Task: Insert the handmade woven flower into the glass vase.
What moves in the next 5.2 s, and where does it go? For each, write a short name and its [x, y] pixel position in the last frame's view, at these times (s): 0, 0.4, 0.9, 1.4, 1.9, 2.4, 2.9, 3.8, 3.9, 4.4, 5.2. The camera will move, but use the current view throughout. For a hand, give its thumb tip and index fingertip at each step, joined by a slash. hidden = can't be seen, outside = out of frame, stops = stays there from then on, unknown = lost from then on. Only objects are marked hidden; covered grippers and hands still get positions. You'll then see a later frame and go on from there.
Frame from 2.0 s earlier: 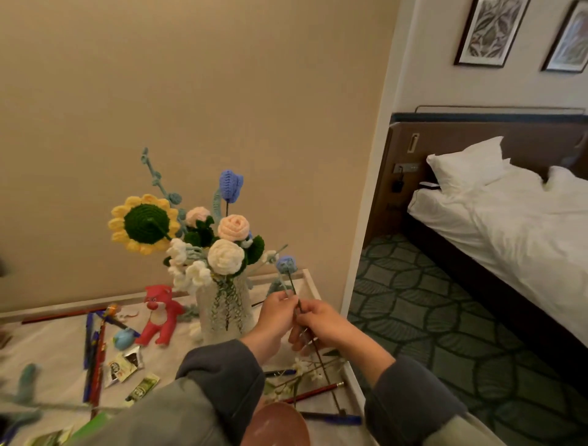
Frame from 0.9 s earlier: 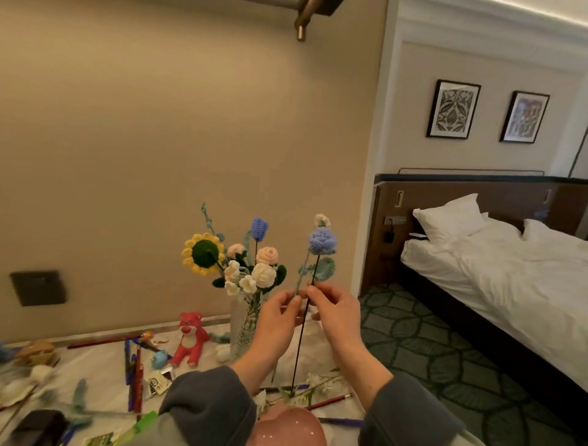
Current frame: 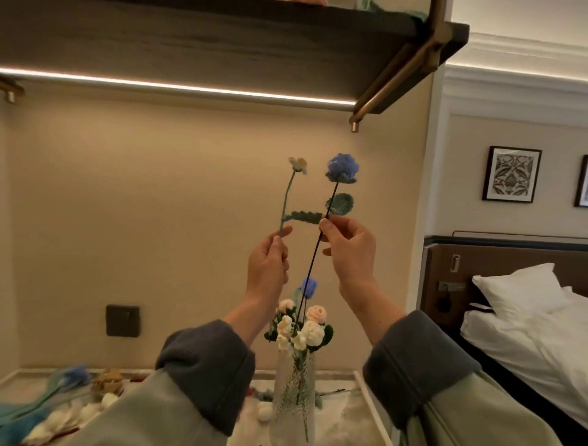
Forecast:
blue crocheted rose: [342, 169] [327, 189] [309, 215] [294, 267] [296, 309] stops
white crocheted daisy: [298, 166] [272, 168] [269, 228] [268, 255] [262, 276] [268, 278] stops
white crocheted tulip: [265, 412] [265, 412] [265, 412] [265, 412] [265, 412] [265, 412] hidden hidden hidden hidden [180, 340]
green crocheted eucalyptus sprig: [319, 398] [319, 398] [319, 398] [319, 398] [319, 398] [319, 398] [319, 398] [319, 398] [319, 398] [305, 389] [225, 372]
left hand: [278, 238]/[290, 227] [271, 240]/[280, 233] [275, 285]/[284, 283] [276, 304]/[279, 303] [278, 324]/[284, 322] [253, 345]/[257, 339] [205, 381]/[214, 371] [227, 390]/[238, 383] [226, 391]/[239, 387] [222, 389]/[235, 384] [200, 354]/[207, 325]
right hand: [323, 218]/[323, 217] [311, 231]/[312, 229] [301, 257]/[301, 255] [295, 304]/[299, 305] [307, 311]/[305, 306] [273, 335]/[261, 339] [227, 402]/[220, 400] [254, 396]/[257, 384] [254, 399]/[255, 389] [243, 374]/[240, 378] [201, 306]/[192, 303]

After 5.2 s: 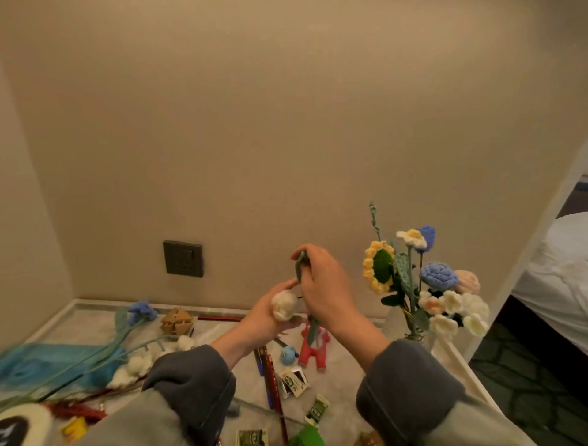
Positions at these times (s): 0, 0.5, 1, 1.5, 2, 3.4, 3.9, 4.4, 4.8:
white crocheted tulip: [285, 304] [266, 253] [324, 306] [481, 355] outside outside [519, 279] [499, 305] [499, 305]
green crocheted eucalyptus sprig: [312, 326] [287, 322] [302, 371] [354, 409] [401, 403] [380, 334] [379, 337] [376, 343] [348, 351]
left hand: [305, 319]/[303, 282] [292, 291]/[301, 295] [329, 328]/[361, 368] outside outside [478, 327]/[448, 285] [474, 335]/[463, 320] [486, 319]/[458, 336] [413, 324]/[414, 343]
right hand: [305, 263]/[293, 258] [317, 247]/[307, 231] [369, 288]/[319, 306] [448, 381]/[440, 371] [551, 397]/[552, 384] [584, 244]/outside [481, 285]/[489, 284] [463, 331]/[472, 323] [435, 441]/[411, 406]

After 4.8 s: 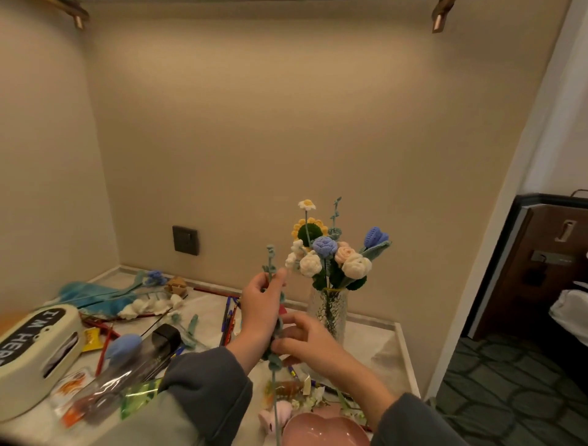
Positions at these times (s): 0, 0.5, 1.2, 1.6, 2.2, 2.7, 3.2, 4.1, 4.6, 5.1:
green crocheted eucalyptus sprig: [274, 308] [209, 299] [154, 287] [163, 290] [203, 246] [280, 253] [298, 213] [274, 249] [242, 272] [146, 270]
white crocheted daisy: hidden hidden hidden hidden [202, 208] [281, 217] [342, 175] [329, 260] stops
left hand: [282, 268]/[285, 284] [212, 290]/[213, 291] [161, 289]/[165, 288] [170, 290]/[173, 287] [210, 245]/[215, 245] [291, 256]/[292, 255] [311, 213]/[313, 212] [279, 247]/[285, 248] [245, 269]/[249, 271] [151, 268]/[154, 269]
right hand: [272, 344]/[272, 326] [211, 316]/[203, 314] [194, 329]/[197, 325] [206, 334]/[204, 335] [234, 266]/[229, 263] [294, 281]/[289, 276] [337, 224]/[335, 225] [336, 287]/[336, 287] [264, 311]/[268, 314] [179, 287]/[174, 286]

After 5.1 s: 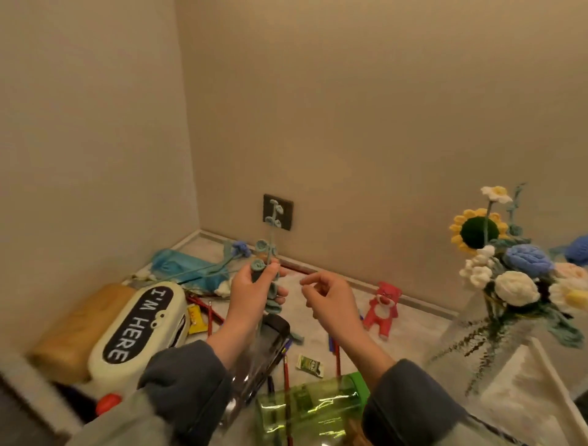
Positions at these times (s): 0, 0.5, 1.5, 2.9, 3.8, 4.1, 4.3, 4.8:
green crocheted eucalyptus sprig: [268, 265] [228, 286] [253, 216] outside [541, 197] [529, 219] [523, 222] [526, 222]
large blue crocheted tulip: [238, 335] [238, 335] [294, 242] outside outside outside outside outside
left hand: [275, 263]/[277, 264] [231, 292]/[236, 287] [252, 212]/[261, 203] outside [545, 202]/[549, 197] [534, 228]/[528, 225] [536, 235]/[522, 231] [500, 227]/[500, 219]
right hand: [305, 288]/[299, 286] [251, 311]/[240, 308] [299, 255]/[293, 260] outside [575, 239]/[581, 236] [572, 255]/outside [572, 259]/outside outside

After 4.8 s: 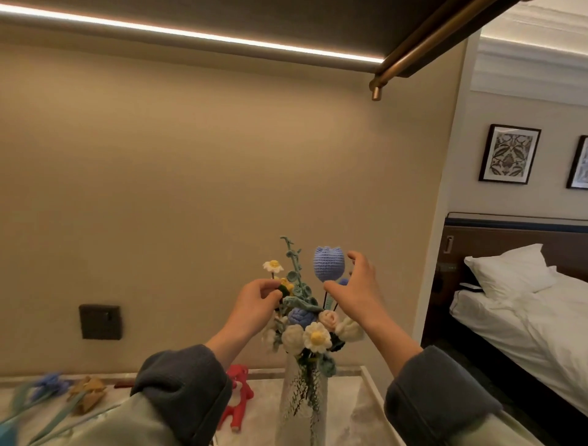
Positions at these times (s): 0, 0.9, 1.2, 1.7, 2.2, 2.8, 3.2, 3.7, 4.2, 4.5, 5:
blue crocheted forget-me-not sprig: [51, 386] [51, 386] [51, 386] [51, 386] [55, 380] [51, 291] outside [20, 330] [182, 320] [205, 320] [186, 272]
white crocheted lily of the valley: [91, 429] [91, 429] [91, 429] [91, 429] [97, 404] [69, 331] [70, 315] [148, 374] [364, 382] [445, 394] [411, 305]
left hand: [277, 289]/[280, 282] [47, 359]/[62, 346] outside outside/[1, 403] outside/[4, 416] outside outside outside outside outside/[267, 445] [265, 326]/[272, 321]
right hand: [323, 281]/[346, 252] [69, 333]/[58, 320] [24, 371]/[16, 363] outside/[12, 443] [23, 427]/[16, 436] [7, 377]/[30, 361] outside/[2, 376] outside outside outside [353, 363]/[356, 366]

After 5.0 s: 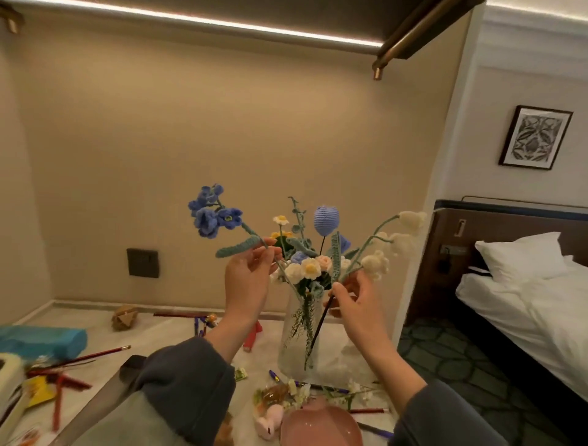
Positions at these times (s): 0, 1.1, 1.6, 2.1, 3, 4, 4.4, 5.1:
blue crocheted forget-me-not sprig: [213, 213] [268, 240] [289, 257] [301, 270] [307, 270] [313, 273] stops
white crocheted lily of the valley: [384, 246] [373, 255] [367, 265] [386, 257] [391, 266] [443, 262] [428, 242] [406, 220]
left hand: [269, 249]/[274, 244] [302, 261]/[309, 257] [301, 266]/[301, 266] [305, 274]/[306, 266] [309, 271]/[301, 258] [364, 310]/[376, 304] [366, 277]/[350, 268] unknown
right hand: [333, 282]/[335, 283] [324, 280]/[323, 280] [314, 283]/[313, 286] [328, 270]/[324, 276] [331, 278]/[328, 284] [394, 288]/[391, 288] [390, 269]/[388, 269] [366, 237]/[367, 239]

